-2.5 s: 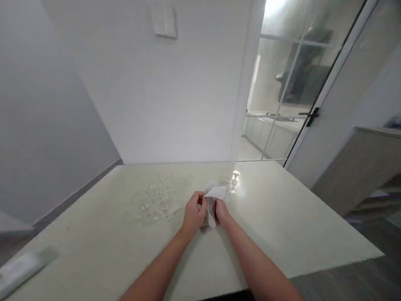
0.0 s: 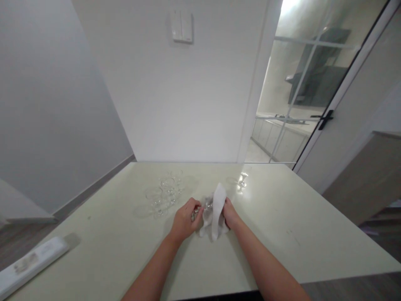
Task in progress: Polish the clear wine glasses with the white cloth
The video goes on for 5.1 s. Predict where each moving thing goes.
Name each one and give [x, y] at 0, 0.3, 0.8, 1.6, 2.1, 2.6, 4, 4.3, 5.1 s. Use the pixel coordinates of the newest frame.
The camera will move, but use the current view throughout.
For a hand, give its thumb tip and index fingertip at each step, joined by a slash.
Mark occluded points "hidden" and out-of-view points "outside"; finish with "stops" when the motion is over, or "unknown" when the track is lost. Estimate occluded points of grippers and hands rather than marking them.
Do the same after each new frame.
white cloth: [215, 212] [212, 209] [213, 213] [207, 218] [217, 223] hidden [215, 223] [210, 213] [212, 214]
clear wine glass: [206, 208] [206, 209] [206, 209] [205, 210] [208, 214] [208, 216] [207, 213] [205, 201] [203, 212]
left hand: [203, 209]/[202, 209] [199, 204]/[196, 208] [197, 204]/[200, 204] [191, 204]/[193, 202] [193, 203]/[197, 204] [192, 205]/[197, 207] [192, 203]/[196, 204] [192, 198]/[193, 201] [201, 205]/[202, 197]
right hand: [216, 200]/[214, 197] [210, 214]/[212, 195] [210, 209]/[211, 199] [211, 207]/[208, 203] [210, 217]/[210, 207] unknown

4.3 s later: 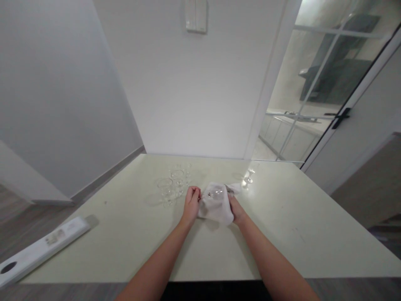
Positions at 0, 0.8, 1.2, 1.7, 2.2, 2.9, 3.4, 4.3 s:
white cloth: [217, 206] [219, 206] [218, 207] [219, 207] [219, 206] [222, 199] [223, 205] hidden
clear wine glass: [212, 194] [210, 204] [211, 201] [213, 202] [212, 201] [205, 195] [213, 199] [237, 185]
left hand: [200, 190]/[201, 194] [209, 197]/[210, 190] [209, 197]/[208, 187] [210, 199]/[211, 186] [208, 195]/[207, 187] [199, 188]/[198, 181] [217, 205]/[211, 184] [248, 192]/[238, 172]
right hand: [223, 193]/[216, 192] [208, 214]/[207, 206] [207, 213]/[206, 205] [207, 213]/[204, 202] [207, 212]/[206, 203] [221, 191]/[219, 190] [217, 197]/[214, 195] unknown

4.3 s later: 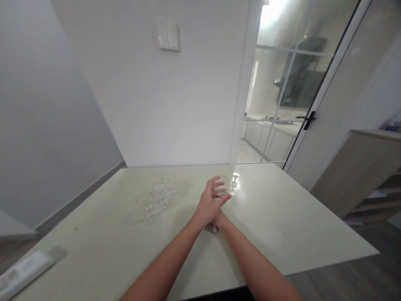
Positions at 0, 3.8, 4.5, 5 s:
clear wine glass: [219, 192] hidden [232, 192] [232, 192]

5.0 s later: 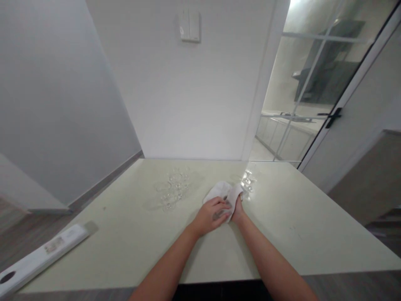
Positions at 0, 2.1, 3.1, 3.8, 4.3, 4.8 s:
white cloth: [224, 196] [223, 206] hidden [217, 203] [218, 203] [223, 205]
clear wine glass: [164, 196] [214, 201] [212, 199] [210, 200] [211, 198] [216, 200]
left hand: [227, 213]/[230, 209] [205, 192]/[206, 199] [203, 192]/[207, 192] [196, 184]/[202, 196] [202, 187]/[203, 195] [207, 195]/[208, 197]
right hand: [237, 187]/[223, 194] [220, 196]/[218, 196] unknown

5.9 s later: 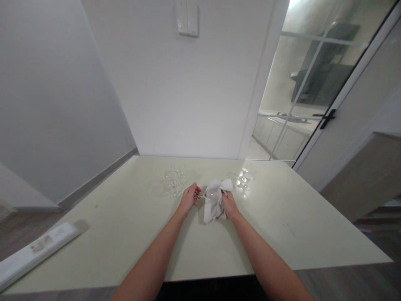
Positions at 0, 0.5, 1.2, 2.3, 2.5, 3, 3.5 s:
white cloth: [216, 201] [214, 210] hidden [214, 210] [215, 211] [216, 197] [225, 194]
left hand: [196, 183]/[200, 192] [199, 187]/[203, 192] [198, 187]/[202, 193] [198, 192]/[202, 195] [200, 190]/[202, 195] [195, 182]/[200, 192] [212, 194]/[213, 200]
right hand: [220, 191]/[217, 188] [213, 203]/[211, 199] unknown

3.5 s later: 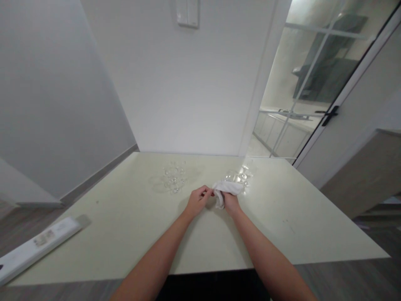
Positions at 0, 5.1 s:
white cloth: [225, 191] [221, 200]
clear wine glass: [216, 191] [250, 187]
left hand: [212, 190]/[213, 196] [224, 197]/[224, 192]
right hand: [220, 188]/[220, 186] [219, 197]/[217, 195]

